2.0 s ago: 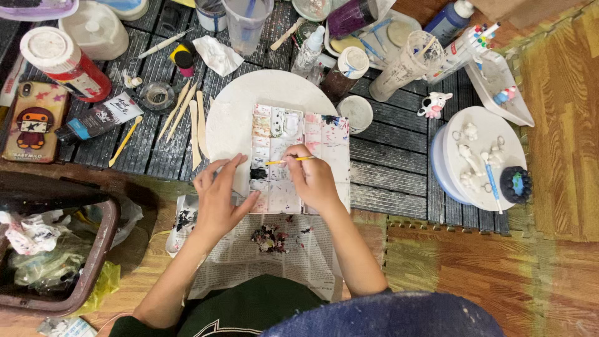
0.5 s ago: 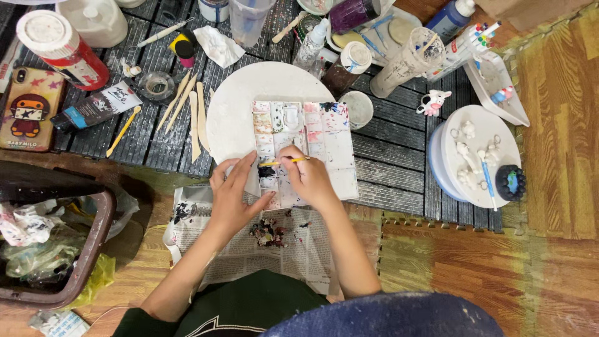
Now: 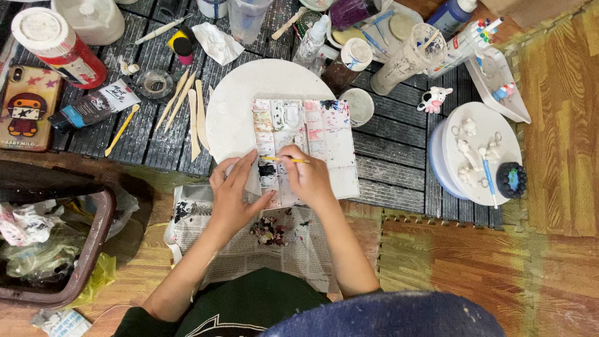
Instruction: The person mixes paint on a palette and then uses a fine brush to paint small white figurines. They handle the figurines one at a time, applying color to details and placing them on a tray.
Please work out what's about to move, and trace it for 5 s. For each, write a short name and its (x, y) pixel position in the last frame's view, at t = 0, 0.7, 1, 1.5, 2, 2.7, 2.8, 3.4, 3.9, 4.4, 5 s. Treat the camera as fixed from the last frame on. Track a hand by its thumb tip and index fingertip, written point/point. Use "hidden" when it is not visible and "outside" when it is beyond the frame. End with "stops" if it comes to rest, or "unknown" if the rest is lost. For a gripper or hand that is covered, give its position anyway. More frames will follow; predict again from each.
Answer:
thin yellow brush-like tool: (285, 160) (281, 162) (294, 159) (291, 159) (286, 149) (291, 142) (288, 141) (282, 134) (278, 127) (292, 129) (294, 125)
right hand: (284, 158)/(281, 158) (281, 160)/(277, 158) (293, 156)/(289, 155) (289, 154)/(284, 153) (284, 145)/(282, 149) (293, 138)/(291, 137) (290, 137)/(288, 137) (282, 130)/(280, 128) (278, 126)/(277, 125) (291, 128)/(290, 127) (296, 124)/(294, 121)

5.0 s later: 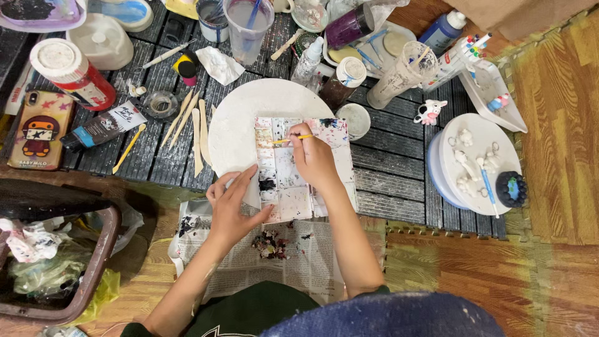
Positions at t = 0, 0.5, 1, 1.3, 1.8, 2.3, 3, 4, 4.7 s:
paint-stained white folding palette: (304, 168) (305, 169) (302, 168) (304, 168) (306, 170) (306, 171) (317, 155) (311, 136) (310, 137)
thin yellow brush-like tool: (292, 139) (287, 136) (275, 135) (278, 132) (288, 132) (291, 128) (314, 137) (311, 194) (308, 209)
left hand: (272, 209)/(255, 169) (272, 208)/(255, 169) (274, 211)/(255, 168) (273, 210)/(255, 169) (274, 211)/(260, 173) (272, 207)/(264, 179) (298, 221)/(286, 190) (294, 211)/(294, 192) (291, 217)/(290, 202)
right hand: (293, 138)/(292, 135) (282, 134)/(287, 133) (274, 135)/(273, 136) (273, 130)/(272, 132) (286, 129)/(284, 130) (288, 127)/(287, 134) (311, 138)/(310, 141) (304, 187)/(313, 190) (301, 188)/(307, 192)

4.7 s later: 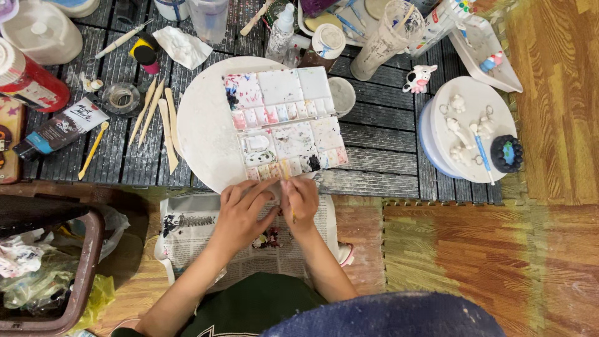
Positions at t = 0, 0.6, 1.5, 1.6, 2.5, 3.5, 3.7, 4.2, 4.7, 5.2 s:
thin yellow brush-like tool: (290, 201) (305, 184) (290, 185) (291, 180) (288, 173) (288, 177) (274, 163) (286, 170) (285, 169) (293, 170)
left hand: (273, 211)/(270, 197) (276, 209)/(271, 198) (275, 215)/(265, 202) (272, 213)/(263, 204) (272, 212)/(262, 202) (259, 180)/(253, 167) (259, 178)/(253, 166) (259, 180)/(254, 167) stops
right hand: (281, 179)/(287, 184) (297, 177)/(304, 179) (282, 176)/(290, 181) (287, 174)/(293, 178) (284, 169)/(289, 170) (282, 172)/(287, 172) (271, 164)/(276, 163) (276, 164)/(282, 166) (277, 166)/(285, 168) (281, 164)/(285, 165)

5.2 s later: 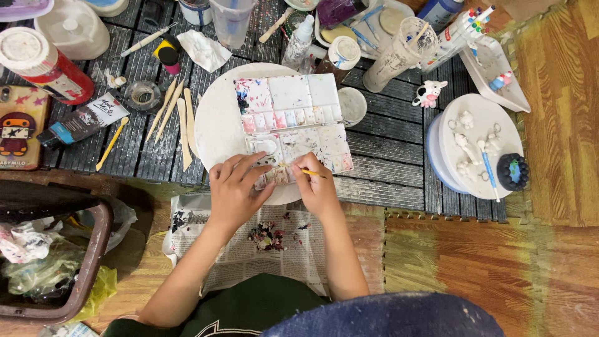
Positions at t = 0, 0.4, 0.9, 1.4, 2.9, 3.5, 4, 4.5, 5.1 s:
paint-stained white folding palette: (293, 128) (293, 128) (293, 129) (293, 129) (292, 133) (282, 144) stops
thin yellow brush-like tool: (304, 171) (302, 165) (298, 169) (292, 165) (321, 162) (344, 175) (328, 171) (356, 176) (333, 187)
left hand: (272, 183)/(267, 169) (273, 183)/(268, 168) (272, 182)/(267, 168) (273, 183)/(254, 155) (268, 186)/(253, 171) (261, 194)/(248, 188) (261, 199)/(253, 184) (246, 189)/(242, 175) (253, 201)/(251, 178)
right hand: (293, 165)/(297, 167) (294, 160)/(302, 164) (291, 163)/(299, 167) (282, 162)/(290, 166) (313, 160)/(314, 162) (338, 173)/(340, 171) (321, 169)/(323, 168) (353, 174)/(354, 172) (324, 180)/(328, 179)

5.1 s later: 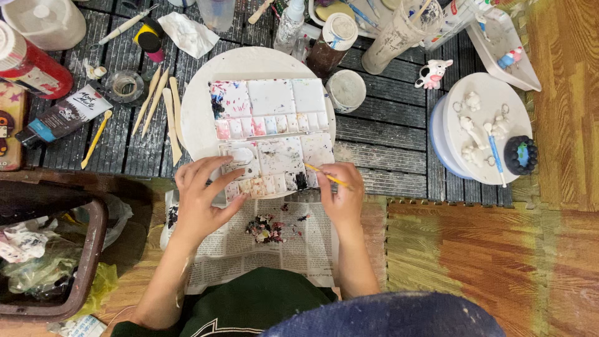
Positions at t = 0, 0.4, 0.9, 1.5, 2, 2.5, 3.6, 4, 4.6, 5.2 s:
thin yellow brush-like tool: (329, 178) (325, 173) (340, 168) (359, 160) (359, 159) (354, 153) (351, 153) (338, 168) (346, 169) (337, 175)
left hand: (245, 197)/(241, 174) (257, 202)/(258, 187) (253, 200)/(257, 187) (246, 199)/(251, 185) (245, 197)/(250, 184) (244, 197)/(250, 184) (243, 199)/(249, 185) (254, 202)/(246, 182) (252, 202)/(241, 180) (251, 199)/(239, 180)
right hand: (319, 171)/(324, 170) (319, 166)/(321, 163) (334, 161)/(335, 158) (352, 155)/(353, 152) (354, 150)/(353, 150) (347, 148)/(346, 148) (344, 151)/(341, 150) (332, 163)/(330, 161) (337, 169)/(334, 170) (328, 170)/(326, 173)

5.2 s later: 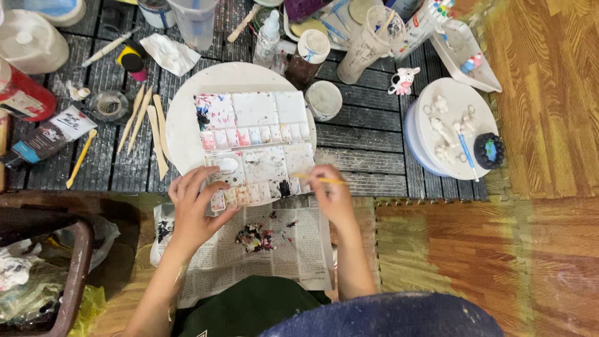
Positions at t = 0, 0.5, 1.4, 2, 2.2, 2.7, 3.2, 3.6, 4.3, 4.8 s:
paint-stained white folding palette: (255, 149) (257, 147) (260, 140) (260, 138) (261, 139) (262, 139) (261, 140) (262, 140) (262, 148) (263, 163)
thin yellow brush-like tool: (320, 180) (333, 181) (310, 188) (326, 191) (314, 198) (306, 200) (305, 198) (305, 202) (330, 194) (342, 189)
left hand: (238, 208)/(226, 190) (239, 209)/(227, 189) (270, 209)/(258, 192) (275, 211)/(262, 195) (273, 211)/(261, 196) (270, 212)/(259, 196) (268, 212)/(255, 197) (268, 213)/(248, 200) (253, 217)/(235, 202) (242, 224)/(226, 213)
right hand: (312, 176)/(310, 178) (325, 177)/(326, 176) (305, 180)/(311, 184) (316, 185)/(321, 187) (305, 196)/(307, 194) (298, 194)/(303, 196) (294, 196)/(299, 199) (297, 201)/(293, 201) (323, 192)/(325, 190) (339, 188)/(338, 186)

